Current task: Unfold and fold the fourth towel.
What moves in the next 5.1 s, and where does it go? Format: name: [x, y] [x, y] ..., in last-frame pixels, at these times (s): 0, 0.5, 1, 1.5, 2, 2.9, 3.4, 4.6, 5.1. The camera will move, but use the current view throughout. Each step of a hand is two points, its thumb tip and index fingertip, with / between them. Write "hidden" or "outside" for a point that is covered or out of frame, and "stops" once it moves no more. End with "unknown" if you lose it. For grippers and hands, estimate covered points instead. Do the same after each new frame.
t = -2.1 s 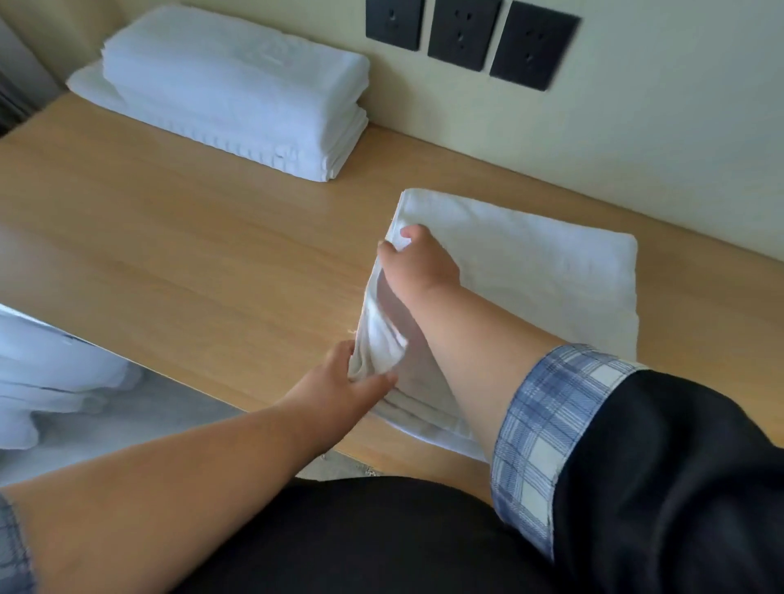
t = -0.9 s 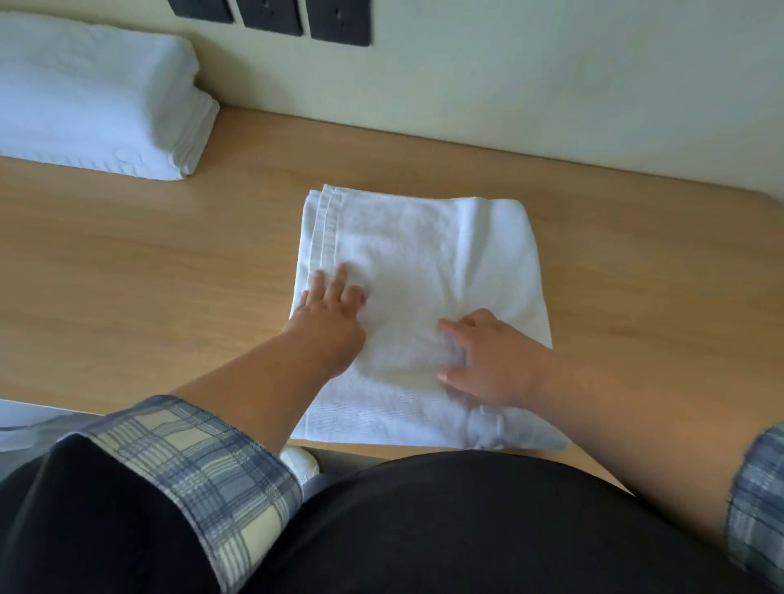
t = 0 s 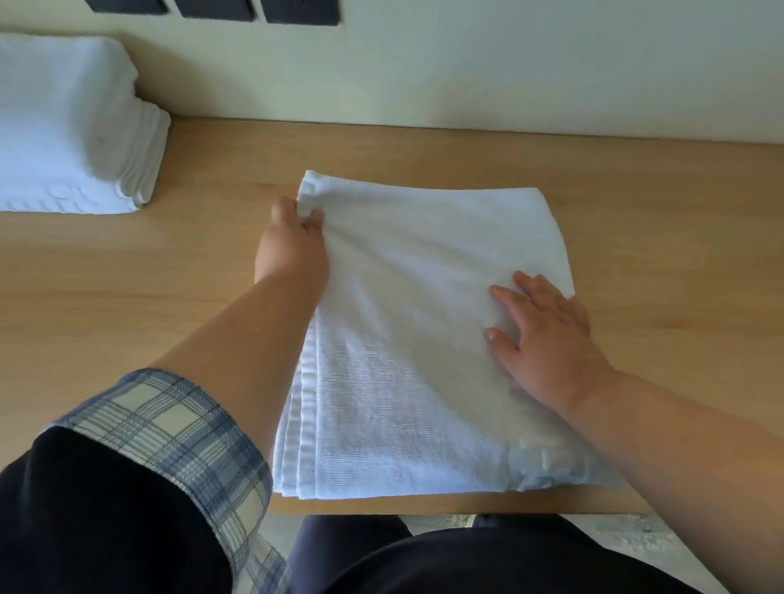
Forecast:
white embossed bath towel: [429, 325] [424, 330] [438, 322] [434, 328] [437, 302] [433, 286] [448, 289] [439, 317] [447, 406]
left hand: [308, 209]/[300, 221] [299, 243]/[292, 254] [328, 378]/[308, 405] [308, 368]/[294, 378] [322, 391]/[309, 376] [401, 365]/[407, 333] [441, 301]/[441, 266] [319, 411]/[367, 363] [294, 450]/[290, 427]
right hand: [491, 325]/[495, 283] [504, 314]/[513, 273] [446, 407]/[433, 352] [454, 433]/[439, 363] [535, 434]/[539, 359] [530, 181]/[536, 201] [509, 190]/[506, 152] [591, 436]/[578, 403] [632, 470]/[632, 443]

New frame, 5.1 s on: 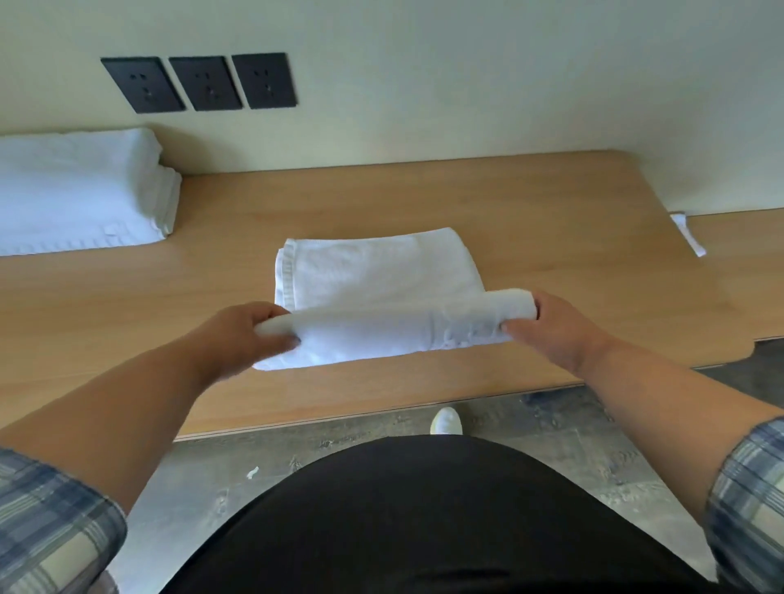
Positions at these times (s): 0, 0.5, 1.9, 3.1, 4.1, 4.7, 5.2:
white embossed bath towel: [386, 306] [380, 263] [378, 262] [377, 260] [366, 259] [373, 256] [353, 257]
left hand: [296, 340]/[292, 327] [284, 231]/[284, 247] [350, 256]/[337, 230] [356, 260]/[347, 230] [304, 275]/[301, 258] [296, 259]/[294, 272] [267, 268]/[258, 246]
right hand: [499, 326]/[495, 309] [469, 216]/[468, 220] [407, 235]/[407, 211] [400, 251]/[402, 224] [435, 263]/[445, 241] [444, 242]/[441, 235] [429, 238]/[416, 216]

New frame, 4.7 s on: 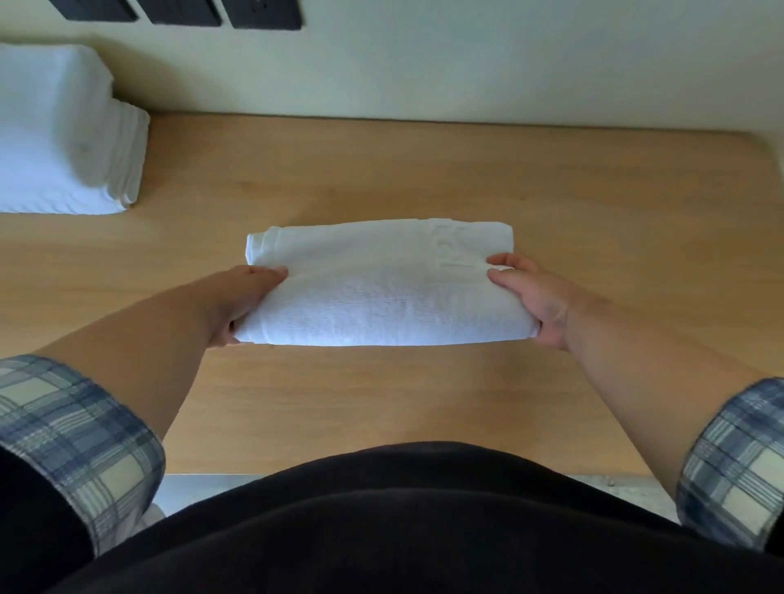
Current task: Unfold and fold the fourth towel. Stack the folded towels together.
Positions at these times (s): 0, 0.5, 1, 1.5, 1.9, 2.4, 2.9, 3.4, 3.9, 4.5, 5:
white embossed bath towel: [386, 284] [366, 302] [57, 201] outside outside outside outside outside stops
left hand: [288, 269]/[285, 283] [243, 295]/[234, 259] outside outside outside outside outside outside outside outside outside
right hand: [485, 273]/[484, 260] [466, 277]/[453, 243] [171, 184]/[153, 134] outside outside outside outside [64, 199]/[224, 124] outside unknown

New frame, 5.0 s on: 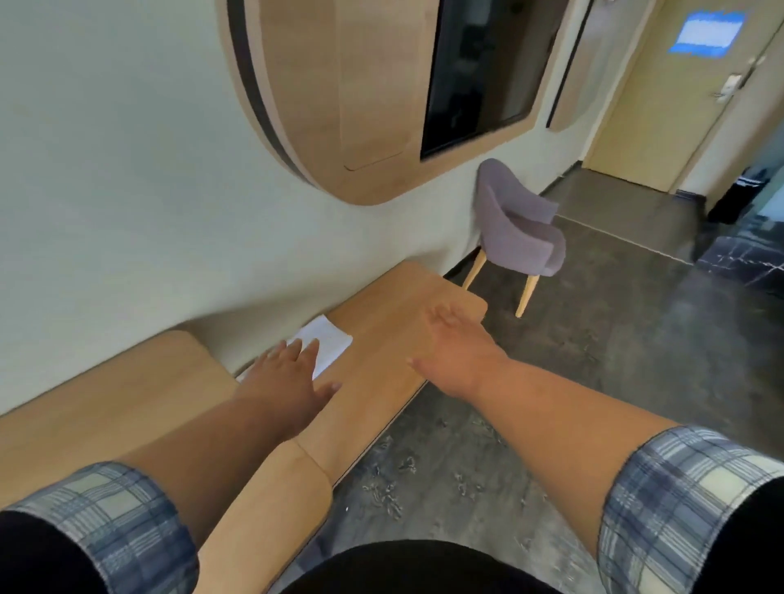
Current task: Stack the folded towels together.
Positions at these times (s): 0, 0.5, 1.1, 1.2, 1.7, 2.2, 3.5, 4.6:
small white hand towel: [309, 349] [309, 349] [309, 349] [297, 342] [302, 333] [335, 257] hidden hidden
left hand: [338, 375]/[312, 333] [336, 388]/[301, 371] [307, 389]/[288, 370] [302, 388]/[281, 376] [284, 390]/[281, 373] [273, 331]/[269, 328] unknown
right hand: [408, 352]/[427, 300] [358, 339]/[347, 309] [327, 371]/[311, 356] [324, 370]/[308, 357] [330, 338]/[320, 342] [328, 281]/[326, 283] outside unknown

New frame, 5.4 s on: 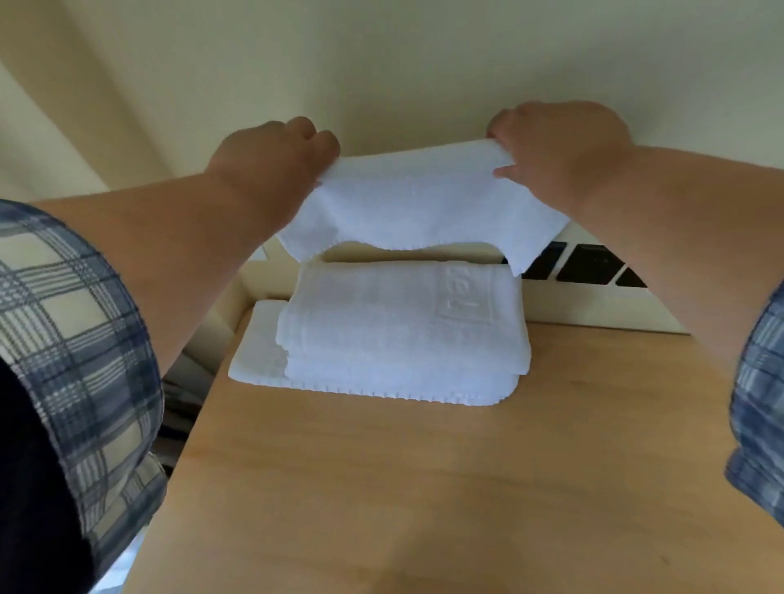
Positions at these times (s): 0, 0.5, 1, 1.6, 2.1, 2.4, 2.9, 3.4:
small white hand towel: [416, 198] [409, 259] [414, 295] [411, 293] [412, 290] [409, 296] [404, 292] [407, 298]
left hand: [305, 174]/[314, 151] [299, 283]/[322, 259] [320, 353]/[343, 313] [274, 329]/[306, 302] [291, 322]/[317, 295] [308, 323]/[300, 292] [305, 267]/[291, 269] [386, 287]/[386, 262]
right hand: [499, 165]/[507, 136] [520, 260]/[505, 236] [549, 337]/[535, 306] [515, 283]/[510, 285] [513, 257]/[522, 245] [504, 271]/[504, 261] [525, 249]/[532, 243] [451, 283]/[466, 259]

